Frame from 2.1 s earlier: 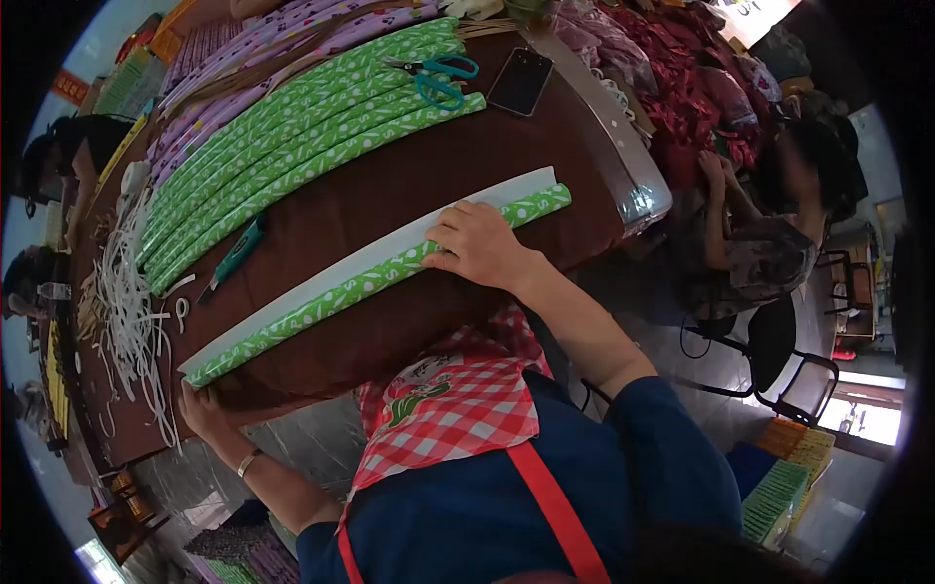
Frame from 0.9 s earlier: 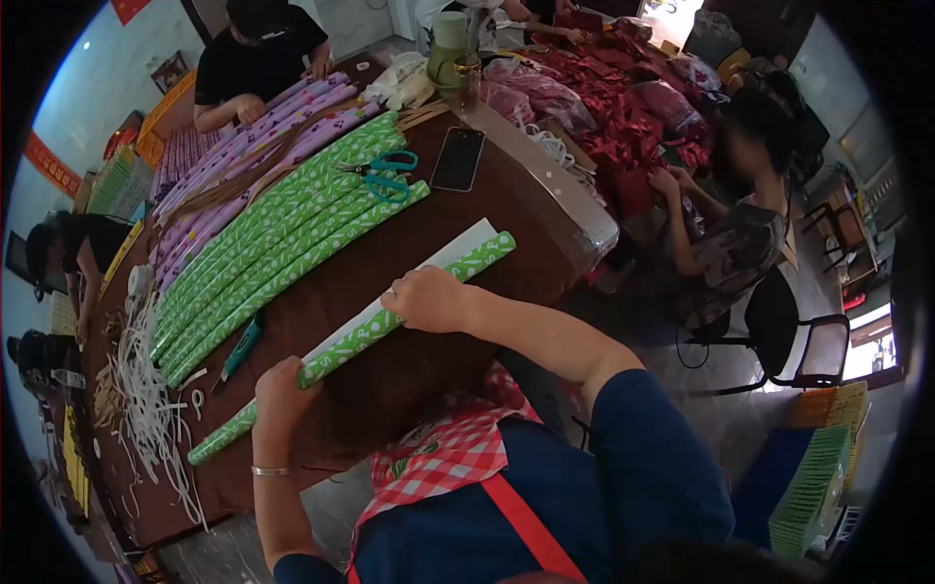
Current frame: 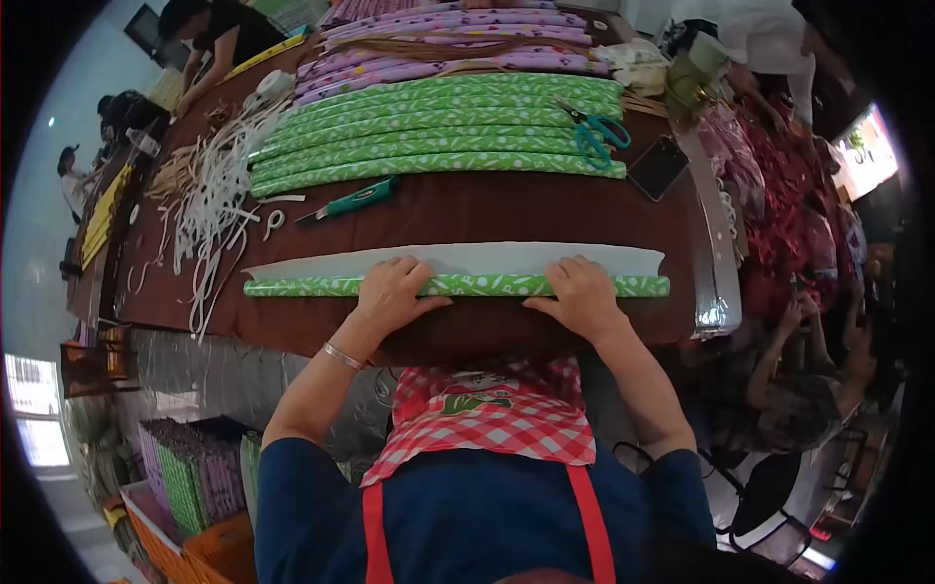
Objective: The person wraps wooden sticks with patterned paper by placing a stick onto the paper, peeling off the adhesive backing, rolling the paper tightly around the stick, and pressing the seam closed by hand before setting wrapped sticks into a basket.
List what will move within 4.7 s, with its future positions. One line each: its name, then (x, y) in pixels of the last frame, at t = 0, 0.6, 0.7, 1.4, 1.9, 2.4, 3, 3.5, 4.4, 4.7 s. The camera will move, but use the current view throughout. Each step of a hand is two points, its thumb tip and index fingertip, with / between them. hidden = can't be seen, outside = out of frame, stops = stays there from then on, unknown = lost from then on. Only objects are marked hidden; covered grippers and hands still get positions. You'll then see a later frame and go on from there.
green patterned paper roll: (475, 280) (446, 284) (445, 285) (498, 283) (489, 276) (529, 270) (519, 266) stops
left hand: (443, 301)/(422, 275) (444, 307)/(420, 282) (442, 308)/(420, 284) (433, 298)/(423, 279) (644, 263)/(644, 261) (651, 258)/(650, 254) (649, 249)/(652, 245) (647, 252)/(649, 248) stops
right hand: (531, 306)/(554, 281) (529, 296)/(551, 284) (529, 297)/(552, 285) (629, 296)/(644, 281) stops

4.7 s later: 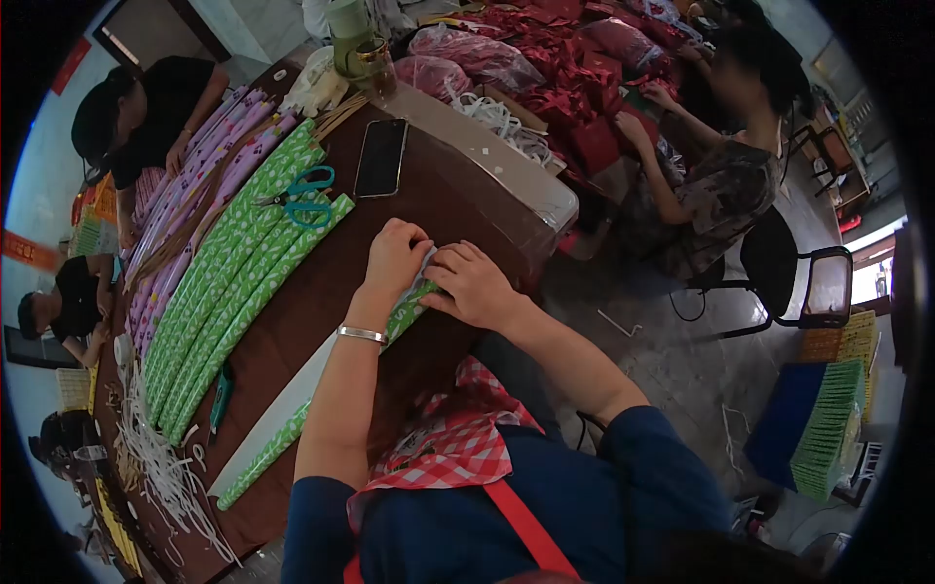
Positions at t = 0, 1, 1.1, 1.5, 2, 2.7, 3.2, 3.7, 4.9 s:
green patterned paper roll: (317, 381) (314, 383) (313, 386) (335, 372) (332, 373) (320, 378) (320, 376) (325, 383) (323, 383)
white adhesive backing strip: hidden hidden hidden (335, 295) (261, 382) stops
left hand: (426, 244)/(421, 242) (423, 242)/(421, 241) (421, 242)/(418, 242) (300, 296)/(297, 295) (187, 415)/(180, 404) (417, 253)/(426, 242) (418, 253)/(426, 242) (317, 188)/(319, 177) (163, 276)/(158, 276)

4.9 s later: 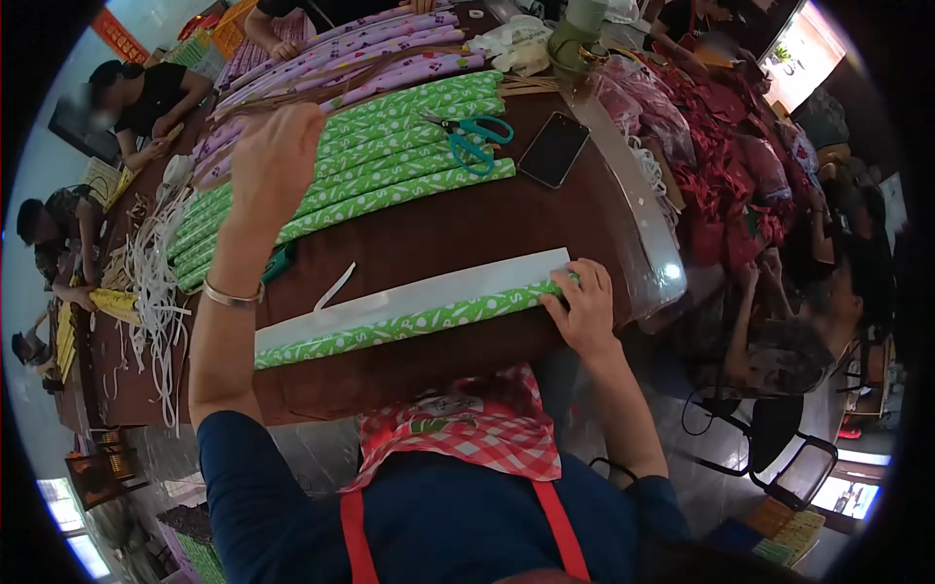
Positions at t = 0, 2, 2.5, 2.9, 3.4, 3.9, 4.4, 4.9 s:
thin flat wooden stick: (299, 109) (110, 351) (296, 268) (399, 311) (409, 291) stops
left hand: (320, 120)/(315, 116) (40, 426)/(41, 432) (261, 295)/(265, 289) (537, 267)/(532, 264) (551, 258)/(544, 255) (556, 254)/(549, 253) (552, 255)/(545, 254) (548, 252)/(542, 254)

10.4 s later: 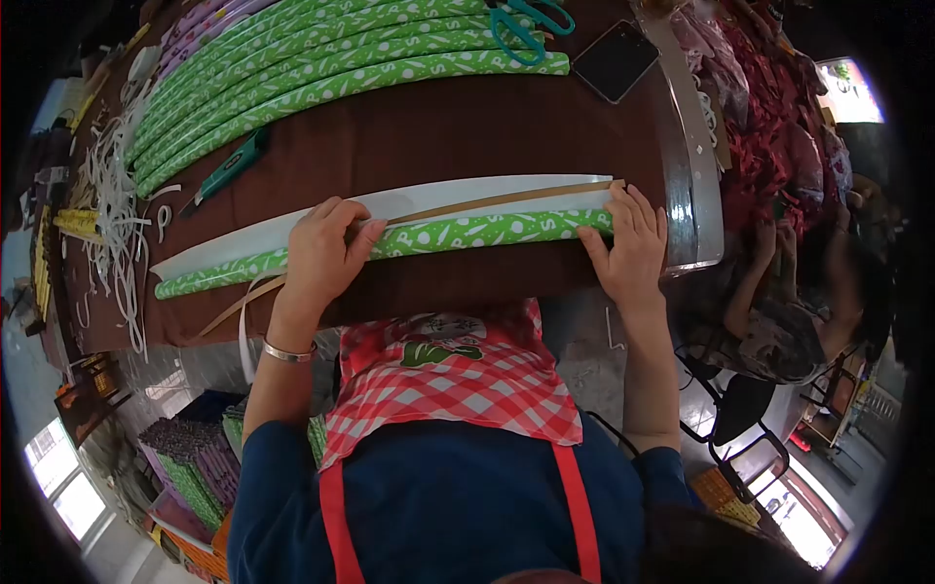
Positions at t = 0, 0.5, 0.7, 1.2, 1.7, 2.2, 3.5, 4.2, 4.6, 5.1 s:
thin flat wooden stick: (394, 220) (396, 217) (397, 210) (404, 196) (404, 199) (411, 199) (413, 202) (404, 199) stops
left hand: (377, 223)/(362, 220) (376, 219)/(362, 218) (372, 217)/(362, 217) (367, 198)/(356, 207) (367, 202)/(355, 211) (371, 206)/(358, 213) (363, 209)/(349, 219) (364, 203)/(348, 211) stops
right hand: (579, 229)/(609, 202) (581, 227)/(608, 201) (580, 227)/(608, 202) (579, 228)/(609, 203) (580, 228)/(609, 200) (611, 210)/(629, 193) (566, 223)/(586, 203) (568, 222)/(583, 204) (571, 222)/(584, 203) (527, 233)/(537, 205)

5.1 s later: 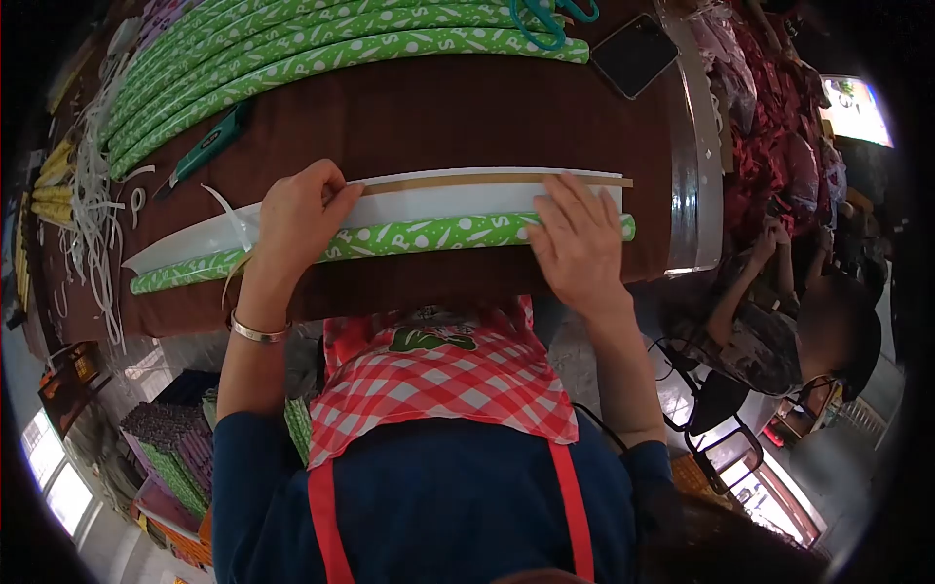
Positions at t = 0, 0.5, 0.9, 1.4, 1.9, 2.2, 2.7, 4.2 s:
green patterned paper roll: (394, 229) (353, 236) (321, 235) (320, 231) (341, 230) (338, 232) (325, 237) (326, 238)
thin flat wooden stick: (402, 184) (356, 192) (305, 194) (303, 193) (327, 195) (325, 196) (308, 204) (310, 204)
white adhesive backing strip: (225, 206) (225, 206) (246, 165) (185, 187) (165, 240) (151, 264) (116, 286) (116, 286)
left hand: (355, 187)/(336, 191) (352, 196)/(334, 191) (286, 208)/(278, 196) (191, 230)/(191, 224) (121, 278)/(118, 268) (132, 264)/(126, 243) (215, 243)/(210, 238) (194, 237)/(181, 244)
right hand: (530, 230)/(543, 201) (388, 260)/(382, 216) (403, 250)/(396, 213) (416, 246)/(408, 209) (434, 245)/(429, 208) (431, 247)/(427, 209) (413, 252)/(408, 213) (413, 253)/(407, 214)

